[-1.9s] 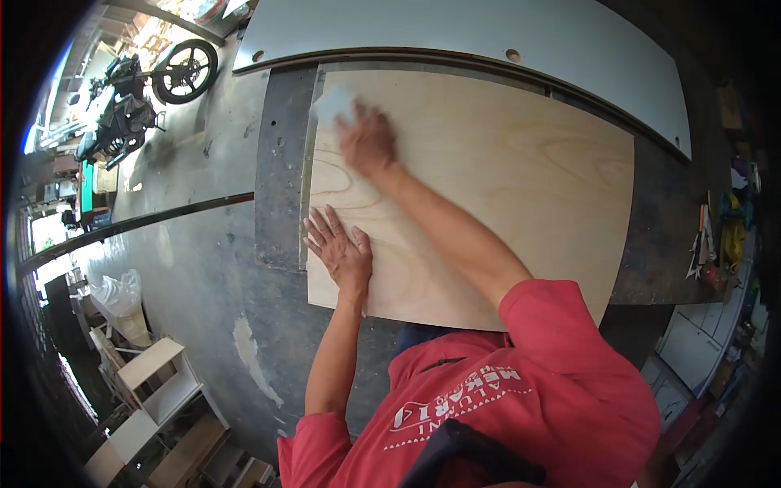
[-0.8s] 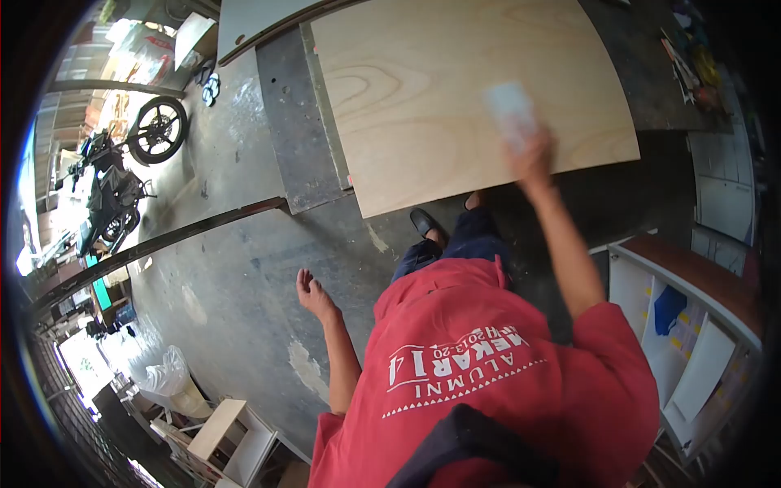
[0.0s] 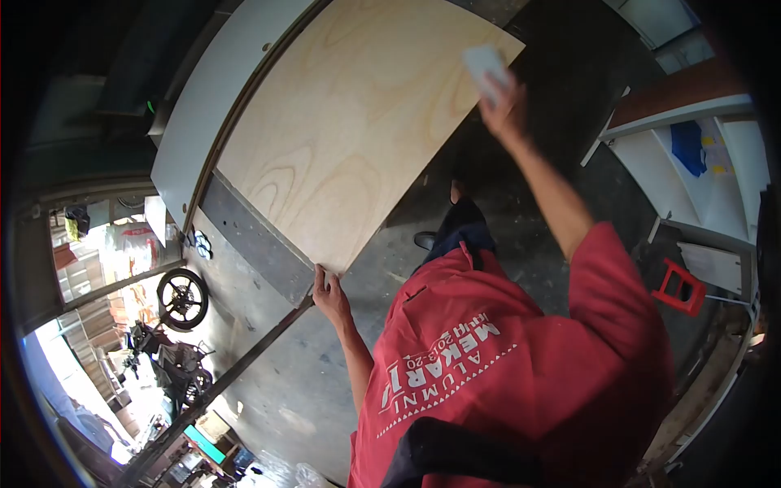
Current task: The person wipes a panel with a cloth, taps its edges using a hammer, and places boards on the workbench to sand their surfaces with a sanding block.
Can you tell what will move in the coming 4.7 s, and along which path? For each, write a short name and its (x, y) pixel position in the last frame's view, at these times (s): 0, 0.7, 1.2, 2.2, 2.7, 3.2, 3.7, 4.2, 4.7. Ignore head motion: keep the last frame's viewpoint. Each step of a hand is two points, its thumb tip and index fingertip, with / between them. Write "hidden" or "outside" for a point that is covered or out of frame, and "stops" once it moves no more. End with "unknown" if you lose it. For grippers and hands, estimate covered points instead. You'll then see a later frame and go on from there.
white rectangular sanding block: (491, 76) (525, 53) (347, 284) (378, 153) (427, 7) outside outside (267, 90) (234, 184)
left hand: (332, 274)/(314, 264) (325, 262)/(308, 252) (296, 270)/(302, 252) (296, 214)/(272, 216) (297, 213)/(274, 212) (297, 212)/(274, 210) (296, 213)/(274, 213) stops
right hand: (483, 94)/(488, 74) (520, 68)/(529, 53) (366, 287)/(351, 291) (394, 176)/(377, 162) (421, 17)/outside outside outside (265, 104)/(253, 93) (239, 193)/(227, 192)

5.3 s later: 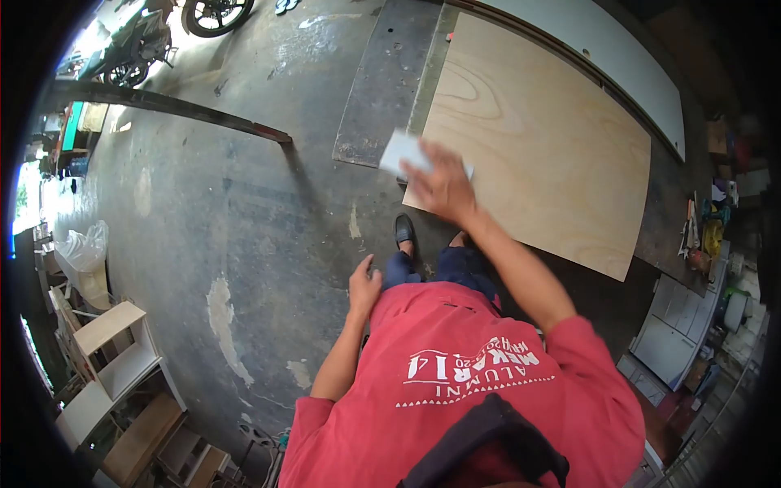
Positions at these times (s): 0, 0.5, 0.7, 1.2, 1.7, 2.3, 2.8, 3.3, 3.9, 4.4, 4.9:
white rectangular sanding block: (417, 161) (565, 199) (442, 202) (604, 251) (566, 232) (493, 215) (631, 241) (623, 259) (650, 154) (641, 217) (643, 208)
left hand: (378, 272)/(371, 255) (364, 248)/(361, 233) (388, 222)/(382, 201) (410, 205)/(408, 176) (412, 203)/(409, 172) (445, 195)/(451, 166) (512, 210)/(514, 181) (573, 225)/(569, 194) (581, 229)/(578, 199) (582, 228)/(579, 199) unknown
right hand: (417, 181)/(404, 162) (549, 204)/(563, 190) (435, 224)/(436, 199) (591, 250)/(607, 242) (554, 242)/(566, 224) (481, 228)/(487, 204) (620, 244)/(632, 233) (614, 269)/(623, 255) (642, 151)/(649, 142) (631, 224)/(640, 210) (634, 212)/(642, 198)

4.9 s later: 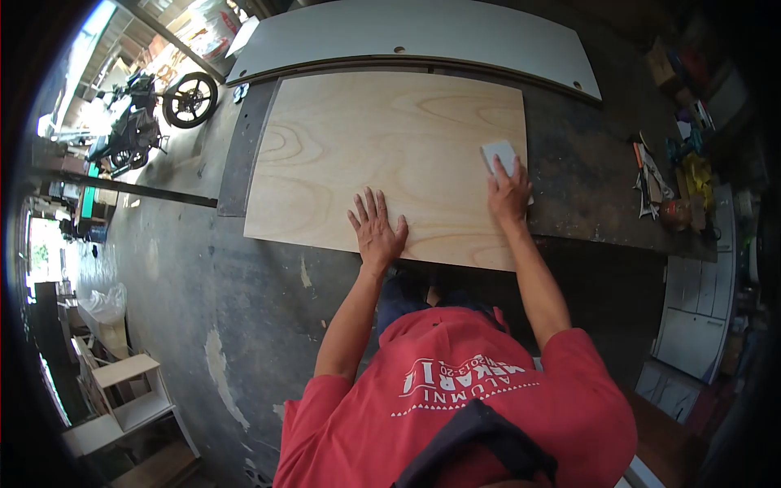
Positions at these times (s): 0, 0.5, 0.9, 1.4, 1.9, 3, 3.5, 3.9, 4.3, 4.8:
white rectangular sanding block: (504, 168) (525, 203) (394, 235) (517, 130) (443, 94) (511, 106) (532, 256) (375, 230) (460, 224) (527, 235)
right hand: (493, 178)/(496, 157) (511, 218)/(515, 196) (395, 256)/(380, 240) (492, 131)/(497, 112) (407, 93)/(411, 77) (492, 96)/(503, 85) (508, 244)/(528, 234) (355, 245)/(358, 226) (430, 233)/(446, 216) (491, 222)/(510, 213)

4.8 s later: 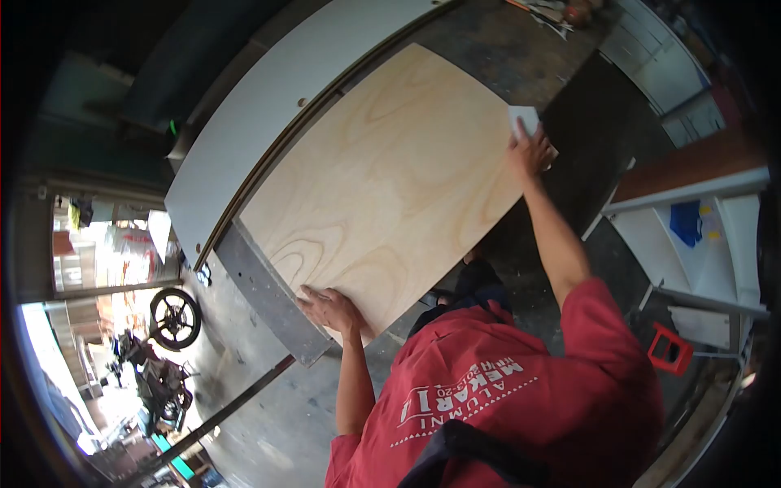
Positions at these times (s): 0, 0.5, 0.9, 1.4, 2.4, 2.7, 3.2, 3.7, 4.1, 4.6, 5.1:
white rectangular sanding block: (528, 128) (413, 96) (281, 181) (347, 271) (508, 114) (534, 54) (543, 60) stops
left hand: (322, 293)/(301, 290) (323, 291)/(297, 285) (321, 294)/(295, 286) (369, 376)/(344, 381) (420, 339)/(420, 337) (453, 309)/(452, 310) (453, 273)/(451, 274) (494, 267)/(491, 266) (575, 271)/(573, 268) unknown
right hand: (508, 141)/(512, 122) (403, 106)/(395, 93) (274, 200)/(260, 190) (349, 288)/(329, 292) (513, 128)/(505, 109) (541, 58)/(544, 42) (580, 254)/(580, 259) (561, 344)/(556, 346) (582, 364)/(582, 362) (636, 349)/(633, 350) (619, 331)/(614, 334)

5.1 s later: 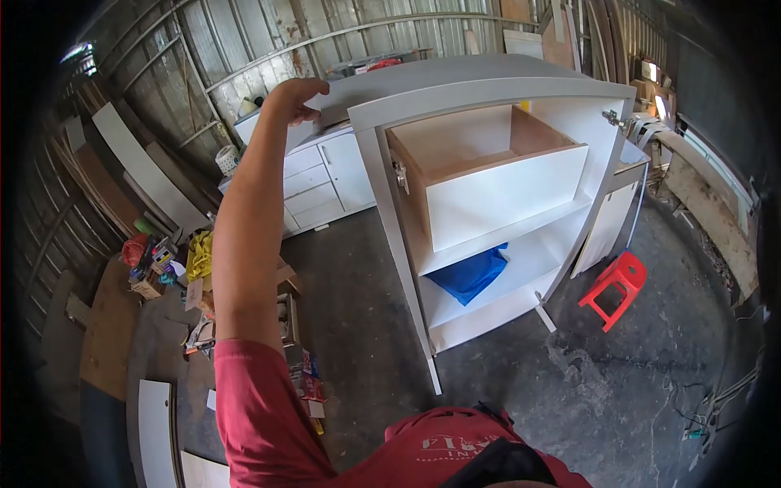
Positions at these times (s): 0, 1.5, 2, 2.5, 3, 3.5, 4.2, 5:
gray laminate sheet: (409, 78) hidden outside hidden outside outside outside outside

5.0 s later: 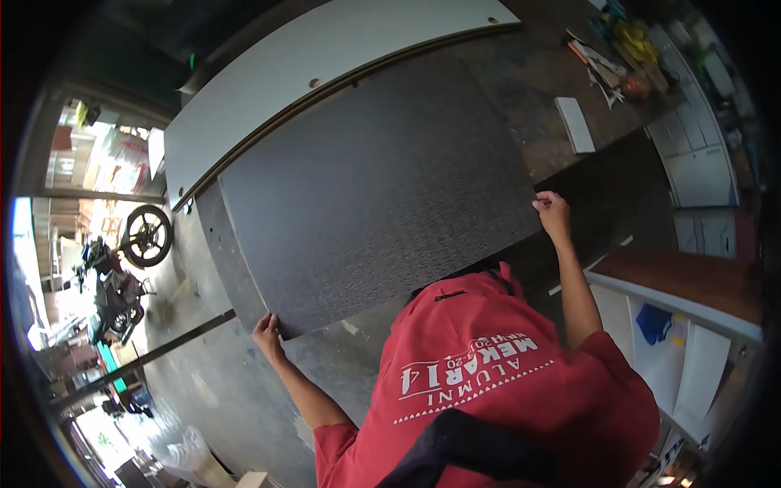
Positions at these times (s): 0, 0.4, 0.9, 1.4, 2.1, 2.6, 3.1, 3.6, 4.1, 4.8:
white rectangular sanding block: (575, 126) (575, 126) (575, 126) (575, 126) (563, 113) (415, 129) (269, 176) (527, 171) (541, 191) (452, 230)
left hand: (274, 315)/(269, 312) (283, 336)/(284, 335) (283, 337)/(282, 337) (269, 329)/(274, 323) (510, 366)/(612, 327) (307, 285)/(276, 268) (323, 299)/(286, 276) (327, 295)/(289, 274) (298, 294)/(259, 280) (298, 298)/(264, 281)
right hand: (534, 202)/(538, 195) (540, 225)/(543, 225) (543, 220)/(544, 220) (560, 186)/(567, 184) (556, 118)/(570, 114) (411, 143)/(424, 126) (278, 195)/(276, 177) (511, 180)/(528, 172) (524, 200)/(544, 190) (444, 257)/(454, 236)

